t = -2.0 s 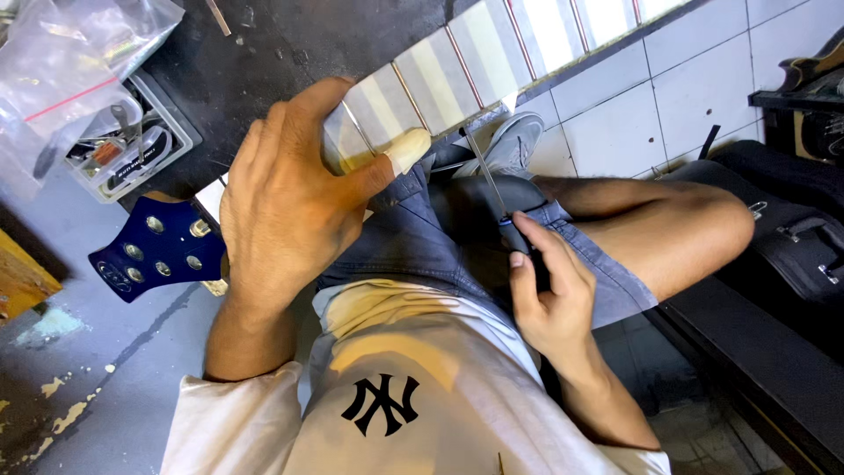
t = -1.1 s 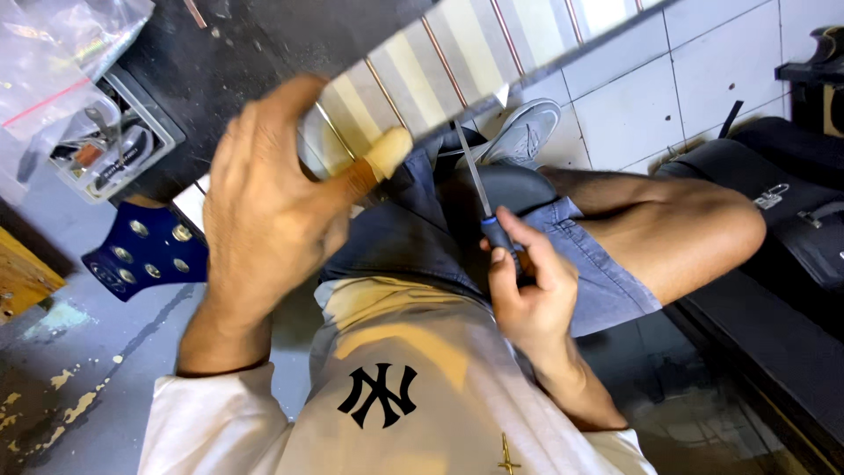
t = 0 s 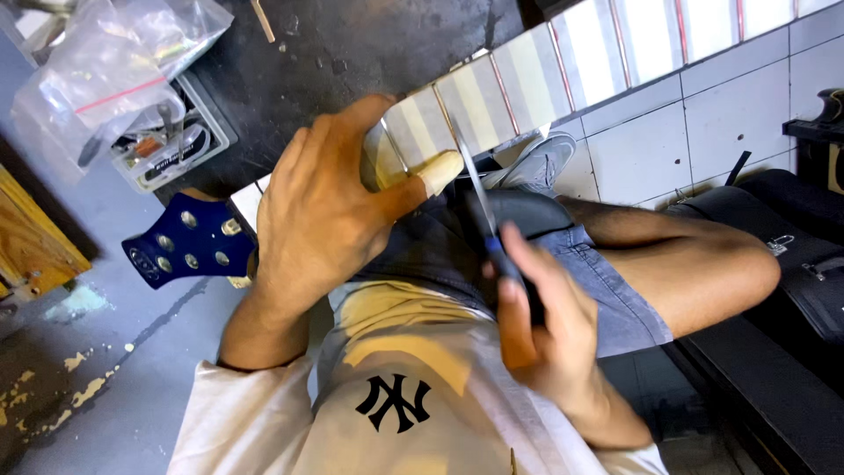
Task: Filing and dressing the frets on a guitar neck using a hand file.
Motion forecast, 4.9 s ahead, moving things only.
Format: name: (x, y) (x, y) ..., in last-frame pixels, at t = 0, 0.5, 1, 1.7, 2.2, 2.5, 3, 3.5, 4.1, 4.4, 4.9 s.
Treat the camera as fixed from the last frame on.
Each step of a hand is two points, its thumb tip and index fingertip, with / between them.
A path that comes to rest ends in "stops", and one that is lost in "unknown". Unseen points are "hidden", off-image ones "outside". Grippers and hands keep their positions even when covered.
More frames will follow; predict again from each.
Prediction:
hand file with black and blue handle: (489, 232) (469, 167) (469, 164) (465, 154) (494, 223) (462, 137) (473, 160) (491, 208) (491, 207) (500, 218) hidden
left hand: (418, 180)/(391, 117) (430, 175)/(438, 152) (410, 171)/(419, 170) (433, 161)/(422, 150) (433, 164)/(416, 154) (440, 162)/(419, 153) (443, 170)/(420, 147) (439, 160)/(425, 145) (433, 155)/(427, 157) (436, 156)/(394, 130) (429, 171)/(390, 113)
right hand: (512, 281)/(514, 234) (490, 239)/(489, 186) (497, 231)/(495, 178) (493, 226)/(485, 169) (516, 280)/(512, 228) (491, 216)/(482, 150) (503, 243)/(495, 181) (517, 278)/(508, 226) (517, 277)/(513, 221) (524, 283)/(524, 230) (498, 199)/(489, 121)

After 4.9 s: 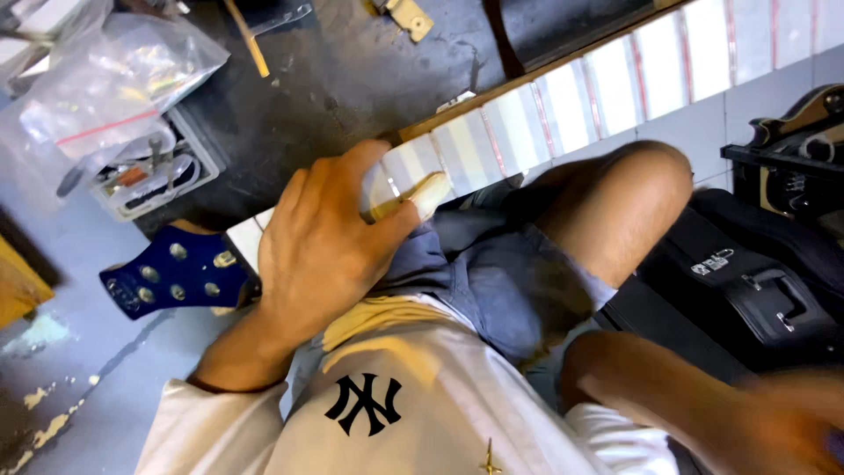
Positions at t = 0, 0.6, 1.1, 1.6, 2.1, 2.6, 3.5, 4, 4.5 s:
hand file with black and blue handle: hidden hidden hidden hidden hidden (506, 280) (480, 245) (464, 188) (453, 182)
left hand: (417, 207)/(380, 154) (428, 197)/(395, 148) (427, 193)/(403, 192) (428, 197)/(413, 186) (427, 200)/(433, 182) (424, 209)/(403, 210) (421, 200)/(386, 135) (429, 194)/(418, 180) (426, 195)/(438, 170)
right hand: (487, 243)/(477, 172) (510, 266)/(497, 242) (599, 304)/(594, 291) (657, 427)/(677, 437) outside (491, 327)/(523, 267) (491, 298)/(486, 264) (472, 260)/(468, 210) (486, 269)/(455, 204)

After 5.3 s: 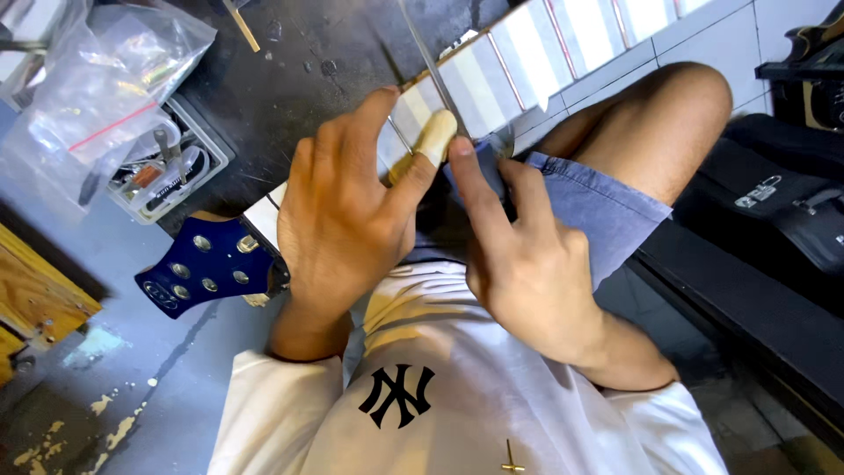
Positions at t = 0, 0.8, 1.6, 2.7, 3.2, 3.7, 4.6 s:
hand file with black and blue handle: (458, 124) (487, 197) (504, 215) (504, 218) (494, 208) (483, 170) (491, 183)
left hand: (428, 150)/(440, 118) (409, 154)/(438, 131) (414, 148)/(433, 122) (428, 164)/(419, 158) (409, 161)/(425, 165) (432, 155)/(396, 98) (409, 161)/(442, 136)
right hand: (492, 232)/(465, 147) (490, 256)/(501, 211) (515, 273)/(525, 222) (522, 272)/(533, 220) (507, 271)/(513, 214) (495, 229)/(506, 172) (514, 243)/(520, 189)

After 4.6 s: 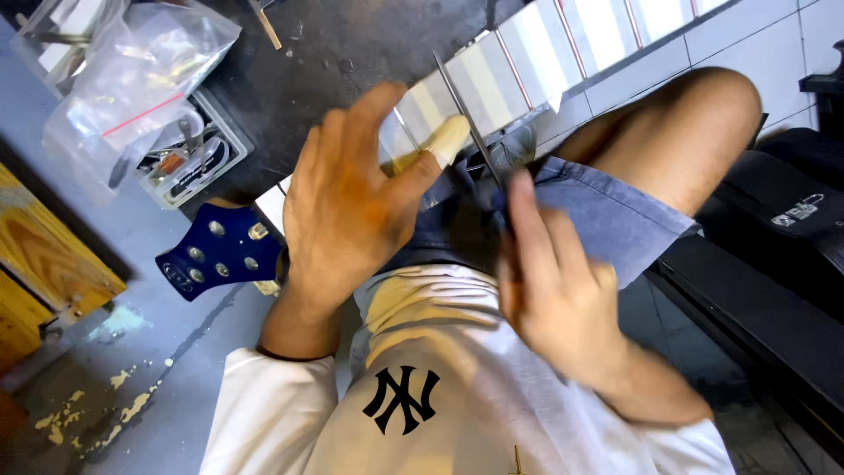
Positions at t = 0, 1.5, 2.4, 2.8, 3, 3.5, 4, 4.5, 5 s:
hand file with black and blue handle: (494, 178) (466, 127) (473, 132) (472, 139) (554, 164) (578, 212) (514, 214) (474, 140) (493, 160)
left hand: (413, 153)/(445, 128) (422, 150)/(448, 125) (418, 155)/(425, 129) (420, 157)/(426, 136) (445, 164)/(423, 151) (447, 162)/(408, 91) (450, 172)/(429, 164) (410, 160)/(441, 142) (406, 164)/(438, 148)
right hand: (517, 240)/(522, 184) (480, 221)/(485, 139) (495, 216)/(492, 139) (493, 219)/(494, 145) (567, 226)/(582, 155) (591, 272)/(611, 215) (538, 274)/(532, 226) (494, 234)/(483, 155) (511, 246)/(507, 175)

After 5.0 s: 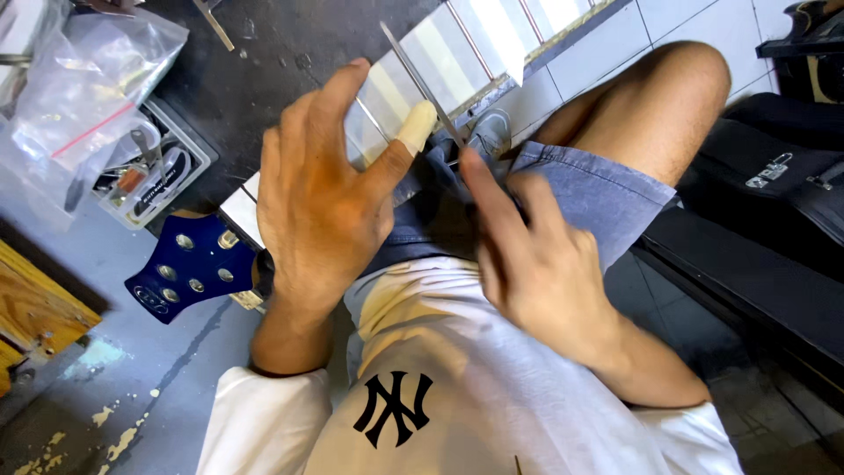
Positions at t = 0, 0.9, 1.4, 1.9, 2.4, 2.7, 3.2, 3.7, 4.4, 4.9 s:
hand file with black and blue handle: (460, 144) (466, 166) (462, 157) (483, 189) (489, 200) (434, 114) (439, 116) (438, 137) (441, 114) (437, 116)
left hand: (373, 157)/(402, 135) (380, 143)/(392, 142) (388, 145)/(410, 111) (380, 141)/(413, 102) (377, 139)/(409, 100) (380, 138)/(400, 119) (394, 139)/(409, 119) (389, 149)/(362, 71) (371, 135)/(404, 128) (377, 144)/(395, 130)
right hand: (489, 229)/(476, 157) (489, 244)/(473, 178) (494, 258)/(468, 173) (506, 271)/(489, 205) (514, 275)/(497, 212) (467, 211)/(442, 127) (481, 208)/(456, 134) (470, 221)/(452, 152) (469, 187)/(463, 119) (463, 185)/(457, 109)

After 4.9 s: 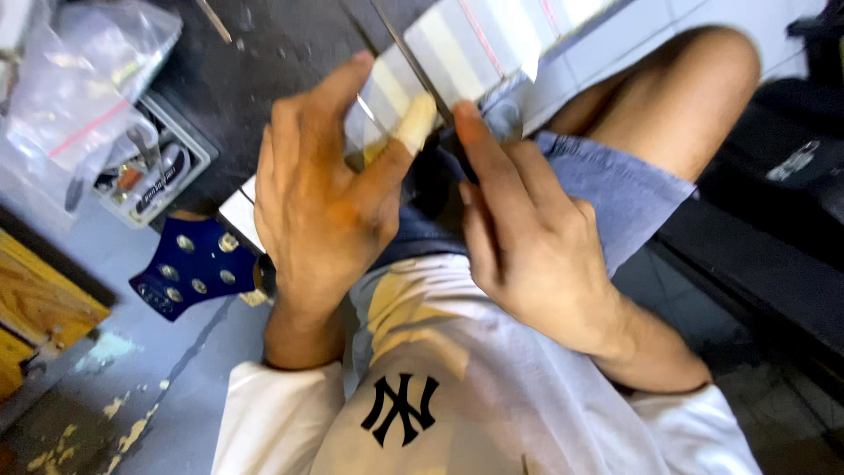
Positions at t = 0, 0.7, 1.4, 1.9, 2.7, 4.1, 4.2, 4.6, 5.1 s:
hand file with black and blue handle: (447, 116) (508, 196) (510, 208) (515, 213) (499, 171) (477, 140) (515, 192) (504, 180) (512, 193)
left hand: (384, 144)/(402, 131) (413, 140)/(397, 112) (420, 141)/(375, 69) (413, 140)/(369, 61) (414, 146)/(373, 52) (416, 128)/(372, 49) (417, 132)/(375, 59) (417, 129)/(378, 59) (413, 125)/(375, 65)
right hand: (474, 190)/(469, 110) (551, 243)/(528, 204) (539, 251)/(532, 210) (544, 263)/(536, 222) (533, 230)/(519, 182) (521, 207)/(497, 153) (548, 248)/(534, 203) (540, 231)/(526, 178) (546, 237)/(533, 183)

